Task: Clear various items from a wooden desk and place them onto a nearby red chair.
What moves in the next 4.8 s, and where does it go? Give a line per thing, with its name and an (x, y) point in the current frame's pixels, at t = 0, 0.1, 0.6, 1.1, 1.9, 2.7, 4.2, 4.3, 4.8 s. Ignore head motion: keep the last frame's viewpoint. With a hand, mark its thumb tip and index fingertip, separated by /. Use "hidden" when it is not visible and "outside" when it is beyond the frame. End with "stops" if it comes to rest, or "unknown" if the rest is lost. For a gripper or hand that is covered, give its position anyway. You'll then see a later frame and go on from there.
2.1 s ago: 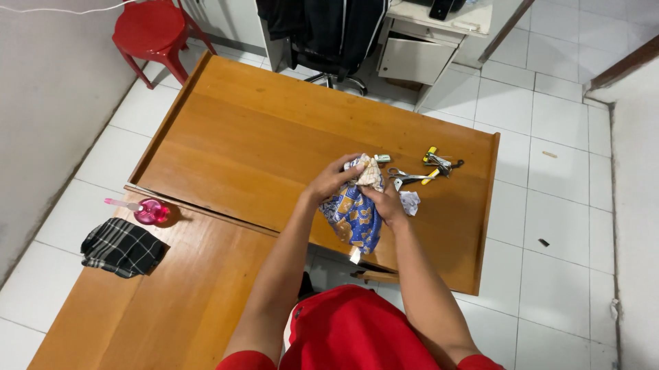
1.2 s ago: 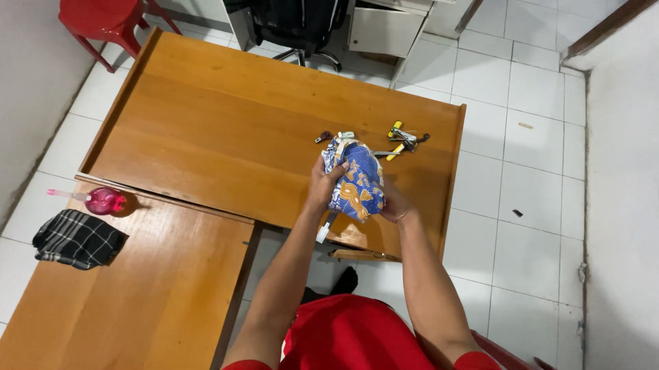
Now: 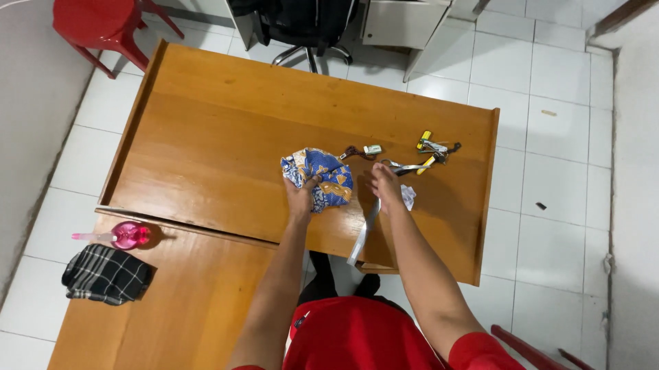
blue and orange batik cloth: (319, 179) (317, 173) (319, 159) (317, 156) (316, 157) (309, 161) (344, 170) (358, 177) (445, 242)
small dark brown gadget: (350, 152) (350, 152) (350, 152) (352, 150) (352, 160) (343, 160) (393, 168) (408, 175) (495, 261)
small white and green box: (373, 150) (373, 150) (373, 150) (373, 150) (368, 153) (352, 158) (382, 178) (395, 188) (473, 255)
left hand: (317, 177)/(298, 166) (315, 170)/(298, 160) (318, 157)/(303, 143) (314, 154)/(303, 143) (313, 155)/(298, 143) (307, 159)/(294, 147) (337, 167)/(331, 153) (350, 173)/(345, 158) (437, 238)/(440, 215)
right hand: (375, 167)/(373, 163) (372, 163)/(372, 160) (367, 159)/(374, 141) (360, 157)/(361, 148) (356, 163)/(354, 153) (339, 158)/(357, 139) (389, 170)/(386, 162) (403, 181)/(400, 172) (492, 267)/(491, 251)

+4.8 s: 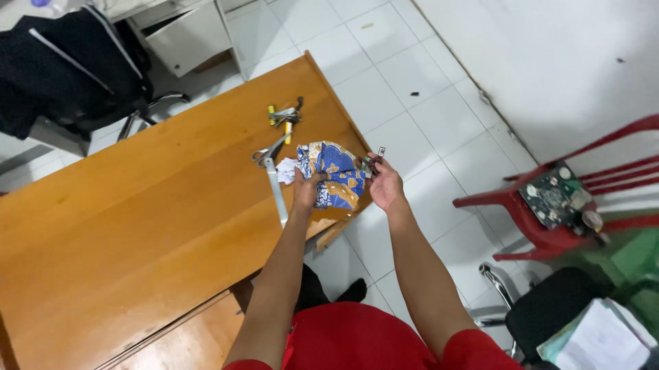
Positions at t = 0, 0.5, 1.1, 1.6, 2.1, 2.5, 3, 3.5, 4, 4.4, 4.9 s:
blue and orange batik cloth: (333, 175) (443, 192) (509, 188) (554, 177) (589, 158) (627, 144) (639, 130) (647, 119) (613, 127) (590, 133) (584, 136)
small dark brown gadget: (379, 157) (482, 193) (546, 204) (590, 208) (618, 198) (651, 182) outside outside (626, 160) (595, 168) hidden
small white and green box: (367, 166) (465, 196) (528, 205) (570, 206) (593, 195) (625, 182) (640, 169) (639, 159) (607, 165) (584, 173) hidden
left hand: (323, 176)/(313, 159) (436, 186)/(427, 169) (504, 180)/(501, 164) (553, 171)/(554, 156) (588, 152)/(586, 139) (625, 138)/(619, 122) (639, 124)/(615, 109) (644, 113)/(627, 105) (612, 123)/(600, 119) (590, 131)/(579, 126) (584, 135)/(574, 131)
right hand: (378, 163)/(369, 153) (477, 198)/(473, 188) (539, 207)/(538, 196) (580, 209)/(584, 200) (609, 197)/(613, 188) (642, 184)/(645, 176) outside outside/(657, 154) (628, 162)/(622, 161) (599, 171)/(598, 169) (600, 158)/(598, 156)

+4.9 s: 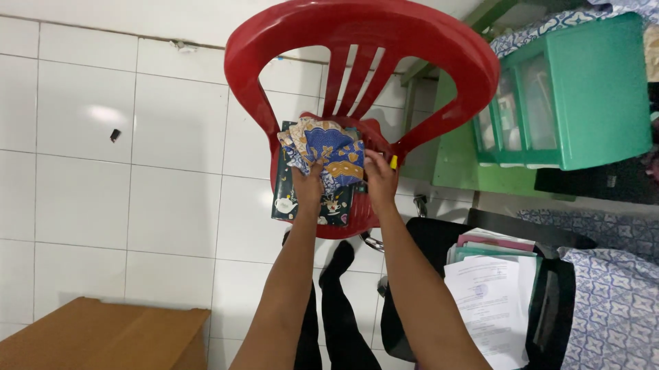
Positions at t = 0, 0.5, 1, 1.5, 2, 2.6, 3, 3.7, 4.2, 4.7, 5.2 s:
blue and orange batik cloth: (324, 152) (318, 153) (314, 155) (366, 125) stops
left hand: (321, 161)/(309, 154) (312, 170)/(289, 152) (312, 177)/(290, 155) (308, 198)/(290, 176) (276, 244)/(273, 211) (245, 366)/(241, 312) outside outside outside outside outside
right hand: (366, 160)/(364, 151) (336, 183)/(339, 161) (335, 185)/(340, 164) (358, 178)/(343, 171) (364, 206)/(341, 186) (332, 284)/(310, 252) outside/(239, 352) outside outside outside outside

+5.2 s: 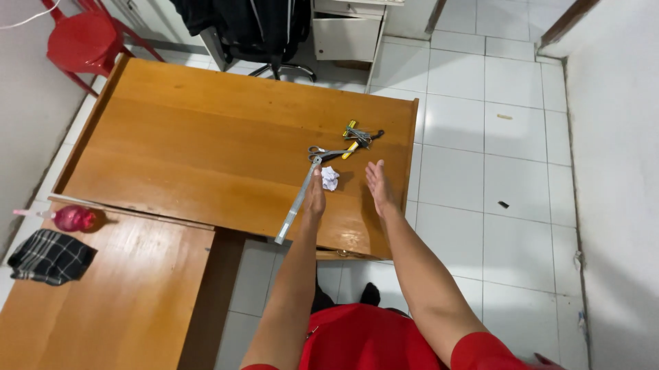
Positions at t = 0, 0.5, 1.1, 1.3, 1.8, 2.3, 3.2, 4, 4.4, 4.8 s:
long metal ruler: (298, 201) (298, 201) (298, 196) (296, 193) (307, 162) (290, 145) (283, 174) (312, 167) stops
crumpled white paper: (329, 179) (329, 179) (324, 162) (332, 167) (333, 154) (302, 143) (308, 116) (349, 56) (355, 15) (355, 15)
silver scissors: (324, 154) (324, 154) (324, 154) (324, 154) (324, 154) (304, 140) (304, 144) (319, 138) stops
yellow utility knife: (350, 150) (350, 150) (350, 150) (350, 150) (350, 150) (351, 150) (351, 178) stops
black strap: (364, 142) (364, 142) (364, 142) (364, 142) (364, 142) (334, 139) (329, 147) (338, 144) (337, 144) (337, 150)
left hand: (315, 170)/(318, 164) (319, 167)/(319, 157) (324, 173)/(333, 169) (321, 166)/(329, 162) (309, 166)/(305, 164) (297, 148)/(298, 148) (297, 134)/(297, 141) (312, 130)/(313, 138) stops
right hand: (382, 161)/(370, 161) (364, 159)/(357, 164) (332, 164)/(338, 167) (341, 177)/(351, 176) (345, 171)/(354, 170) (323, 168)/(326, 156) (338, 151)/(350, 148) (368, 111)/(373, 119) (346, 134)/(360, 128) (352, 140)/(360, 138)

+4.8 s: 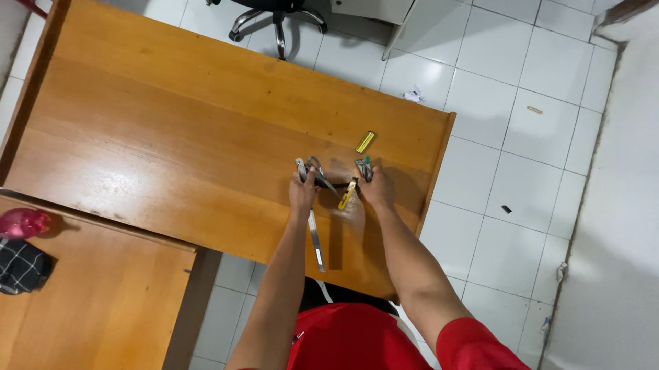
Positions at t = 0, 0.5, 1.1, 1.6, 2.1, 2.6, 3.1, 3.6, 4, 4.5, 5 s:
long metal ruler: (312, 219) (310, 220) (314, 217) (311, 214) (309, 212) (307, 215) (305, 221) (283, 229) (270, 230) (281, 244) (294, 244)
silver scissors: (321, 175) (320, 176) (310, 165) (309, 163) (307, 162) (305, 163) (306, 167) (289, 177) (285, 182) (309, 198) (350, 223)
yellow utility knife: (347, 195) (350, 191) (338, 197) (326, 201) (324, 204) (324, 202) (327, 200) hidden hidden hidden hidden
black strap: (342, 185) (342, 186) (326, 186) (328, 187) (327, 185) (325, 187) (324, 193) (303, 205) (294, 209) (309, 230) (331, 245)
bunch of metal keys: (364, 168) (376, 165) (318, 161) (316, 164) (314, 164) (312, 166) (313, 172) (297, 177) (296, 184) (321, 210) (357, 234)
yellow lighter: (366, 142) (366, 142) (366, 142) (366, 142) (363, 149) (357, 161) (345, 163) (321, 174) (317, 175) hidden hidden
left hand: (314, 167)/(314, 175) (311, 168)/(310, 174) (307, 160)/(315, 159) (313, 165)/(307, 163) (309, 165)/(305, 164) (307, 168)/(303, 167) (306, 174)/(302, 171) (287, 181)/(287, 173) (275, 184)/(284, 180) (289, 196)/(298, 195) (321, 208)/(329, 206)
right hand: (360, 177)/(370, 174) (363, 173)/(369, 174) (321, 182)/(317, 176) (355, 158)/(359, 143) (347, 159)/(355, 152) (354, 169)/(363, 159) (335, 175)/(335, 171) (295, 183)/(298, 186) (288, 188)/(290, 190) (326, 201)/(321, 206) (359, 232)/(352, 228)

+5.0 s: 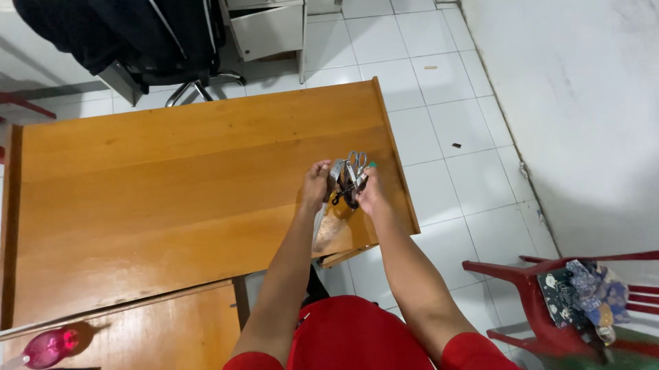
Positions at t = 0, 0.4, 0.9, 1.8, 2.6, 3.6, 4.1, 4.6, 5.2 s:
long metal ruler: (322, 209) (356, 198) (380, 232) (471, 233) (534, 280) (596, 273) (652, 284) outside outside
silver scissors: (355, 168) (383, 173) (406, 182) (499, 219) (592, 257) (658, 268) outside outside outside
black strap: (350, 200) (376, 209) (409, 216) (487, 254) (566, 285) (619, 280) outside outside outside
bunch of metal keys: (366, 173) (393, 178) (423, 190) (517, 240) (602, 278) outside outside outside outside
left hand: (328, 163)/(332, 161) (374, 176)/(365, 166) (394, 177)/(398, 184) (493, 211)/(490, 219) (586, 247)/(586, 254) (654, 261)/(651, 254) outside outside outside
right hand: (366, 168)/(359, 170) (394, 174)/(387, 173) (424, 185)/(418, 186) (519, 239)/(510, 235) (604, 279)/(595, 275) (657, 284)/(649, 277) outside outside outside

